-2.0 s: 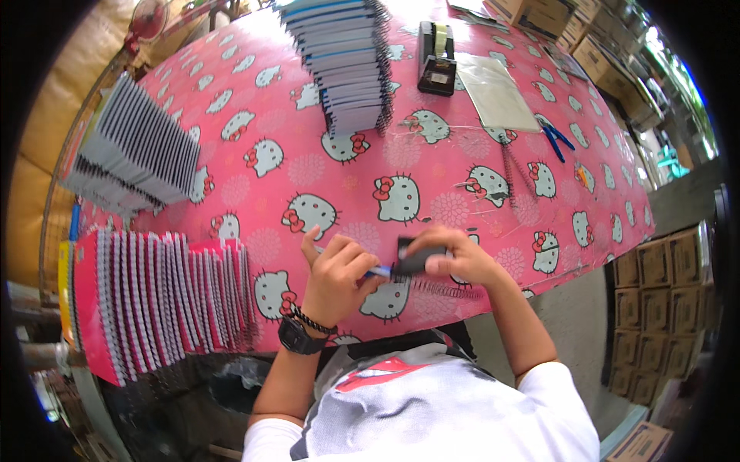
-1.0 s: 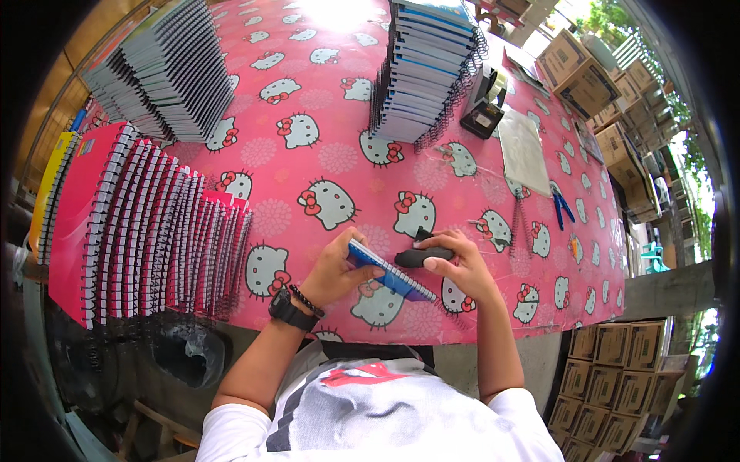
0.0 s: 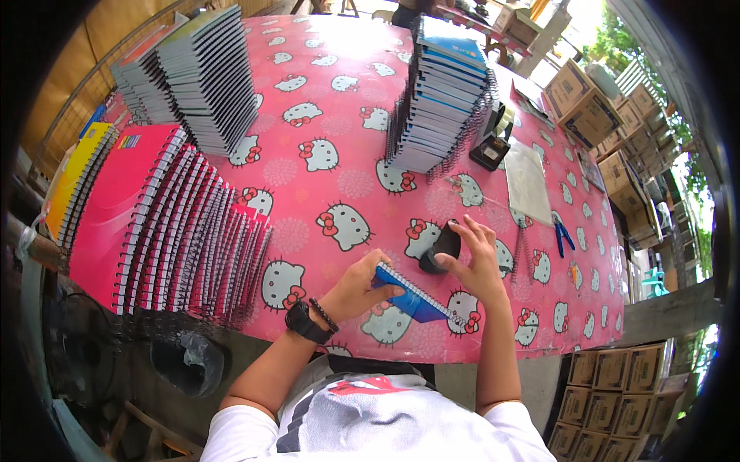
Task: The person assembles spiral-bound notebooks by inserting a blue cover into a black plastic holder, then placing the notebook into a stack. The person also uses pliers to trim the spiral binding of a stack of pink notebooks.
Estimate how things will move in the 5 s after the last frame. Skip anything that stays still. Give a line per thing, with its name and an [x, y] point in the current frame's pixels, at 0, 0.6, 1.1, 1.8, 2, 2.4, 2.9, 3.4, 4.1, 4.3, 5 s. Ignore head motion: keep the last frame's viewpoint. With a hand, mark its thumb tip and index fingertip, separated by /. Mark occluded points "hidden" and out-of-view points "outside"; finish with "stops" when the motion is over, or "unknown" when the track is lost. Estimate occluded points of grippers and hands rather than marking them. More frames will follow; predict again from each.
blue spiral notebook: [409, 296] [420, 281] [407, 209] [446, 31] [447, 30] [447, 30] [447, 30] [447, 30] [447, 30] [447, 30] hidden
blue-handled pliers: [561, 232] [561, 232] [561, 232] [561, 232] [558, 226] [553, 218] [399, 219] [173, 117] [173, 252] [168, 258] [190, 266]
left hand: [397, 288]/[388, 270] [422, 279]/[412, 262] [399, 186]/[356, 140] [349, 307]/[333, 285] [348, 326]/[343, 310] [295, 368]/[273, 356] [124, 274]/[105, 317] [153, 285]/[134, 305] [129, 293]/[130, 305] [125, 293]/[127, 309] [134, 301]/[131, 318]
right hand: [436, 257]/[451, 227] [422, 269]/[432, 260] [447, 213]/[459, 161] [548, 111]/[553, 110] [551, 203]/[567, 200] [550, 221]/[558, 222] [385, 244]/[366, 188] [143, 146]/[182, 100] [195, 273]/[195, 221] [200, 283]/[204, 241] [211, 285]/[219, 244]

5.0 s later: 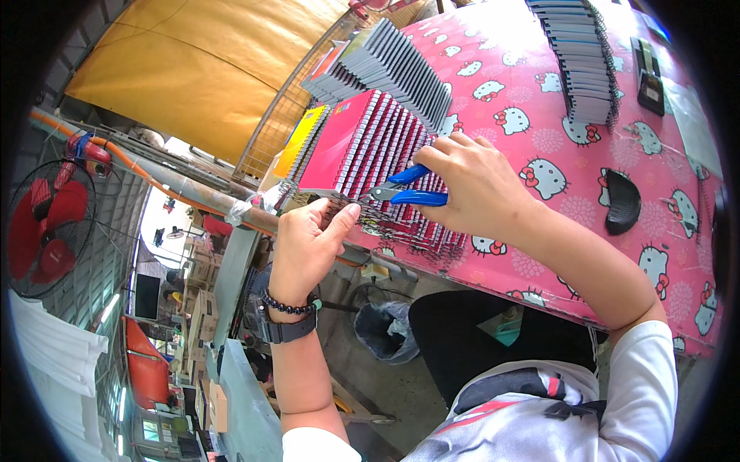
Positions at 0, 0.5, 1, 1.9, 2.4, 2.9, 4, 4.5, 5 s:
blue-handled pliers: [405, 188] [412, 189] [409, 197] [419, 205] [423, 202] [432, 208] [429, 216] [435, 213] [451, 208]
left hand: [354, 206]/[347, 224] [368, 211]/[357, 223] [368, 212]/[357, 222] [381, 216]/[371, 230] [372, 217]/[369, 224] [382, 221]/[369, 216] [391, 225]/[387, 232] [395, 229]/[393, 237] [414, 229]/[406, 234]
right hand: [421, 200]/[429, 167] [436, 202]/[432, 166] [441, 219]/[437, 185] [444, 224]/[445, 195] [443, 219]/[451, 194] [454, 229]/[451, 197] [450, 228]/[451, 203] [459, 230]/[462, 204] [468, 221]/[473, 200]

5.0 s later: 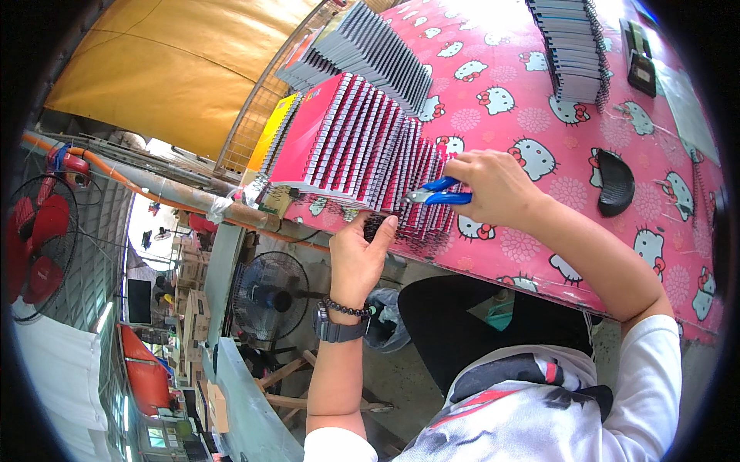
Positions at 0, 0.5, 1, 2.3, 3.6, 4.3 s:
blue-handled pliers: [435, 193] [444, 193] [436, 202] [440, 213] [475, 193] [496, 173]
left hand: [396, 217]/[388, 223] [401, 223]/[388, 223] [407, 222]/[393, 216] [408, 230]/[394, 230] [410, 235]/[392, 230] [387, 287]/[382, 276]
right hand: [453, 206]/[457, 184] [458, 205]/[460, 181] [460, 213]/[458, 191] [459, 224]/[453, 192] [489, 205]/[488, 174] [495, 190]/[495, 164]

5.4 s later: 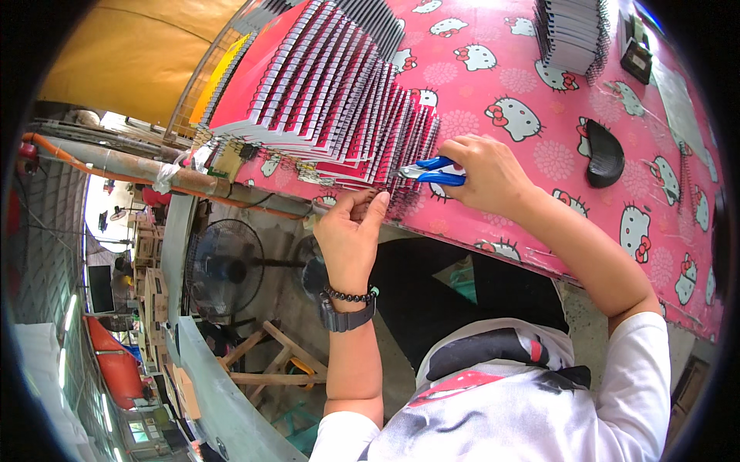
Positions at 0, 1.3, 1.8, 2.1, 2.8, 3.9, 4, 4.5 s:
blue-handled pliers: [430, 171] [427, 180] [423, 193] [439, 181] [430, 182] [438, 181] [437, 183] [444, 181]
left hand: [382, 193]/[373, 194] [387, 198]/[375, 194] [388, 202]/[387, 207] [387, 200]/[389, 207] [407, 195]/[395, 196] [388, 205]/[379, 209] [388, 203]/[382, 209] [397, 201]/[394, 208]
right hand: [446, 189]/[444, 162] [445, 193]/[447, 169] [445, 206]/[442, 180] [449, 191]/[454, 168] [452, 197]/[453, 174] [452, 188]/[452, 167] [451, 188]/[451, 167] [463, 195]/[462, 174]

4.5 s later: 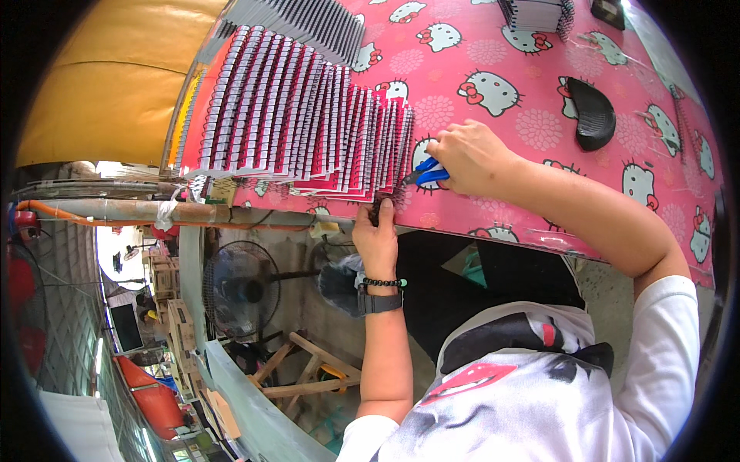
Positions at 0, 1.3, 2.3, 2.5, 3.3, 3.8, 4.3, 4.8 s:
blue-handled pliers: [425, 173] [432, 162] [397, 65] [446, 60] [463, 57] [463, 57] [463, 57] [455, 62]
stack of pink spiral notebooks: [295, 115] [295, 115] [295, 115] [295, 115] [319, 113] [325, 106] [334, 100] [290, 102]
left hand: [387, 200]/[386, 207] [389, 218]/[378, 216] [324, 212]/[335, 189] [313, 210]/[322, 181] [312, 180]/[323, 151] [331, 178]/[346, 151] [330, 190]/[324, 174] [213, 39]/[175, 35]
right hand: [452, 182]/[447, 160] [474, 153]/[463, 128] [402, 82]/[422, 76] [453, 72]/[459, 39] [381, 70]/[368, 87] [392, 73]/[386, 106] [421, 90]/[421, 70] [472, 109]/[470, 51]

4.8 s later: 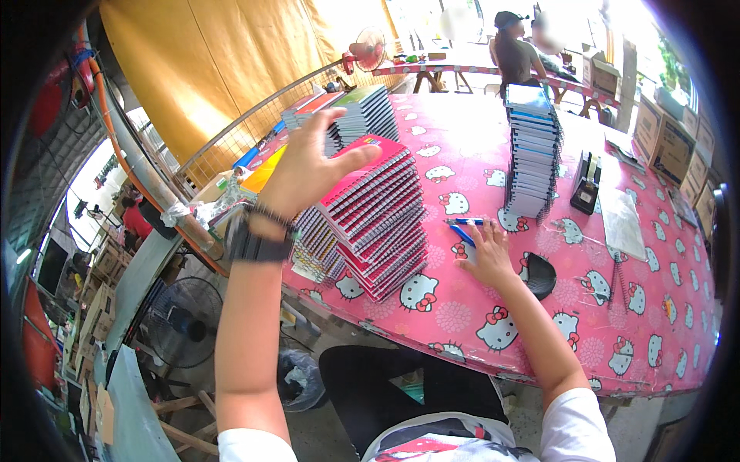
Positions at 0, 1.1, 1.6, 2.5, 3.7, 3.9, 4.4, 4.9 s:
blue-handled pliers: [461, 228] [399, 260] [366, 241] [376, 252] [375, 249] [380, 264] [380, 255] [387, 260]
left hand: [374, 150]/[336, 111] [403, 186]/[375, 133] [397, 192]/[370, 134] [390, 200]/[367, 138] [379, 200]/[366, 137] [379, 201]/[365, 137] [383, 202]/[366, 136] [372, 197]/[365, 138]
right hand: [458, 263]/[473, 221] [416, 268]/[398, 242] [379, 267]/[383, 222] [383, 280]/[381, 235] [382, 273]/[379, 232] [384, 261]/[369, 262] [387, 274]/[386, 238] [392, 282]/[390, 243]

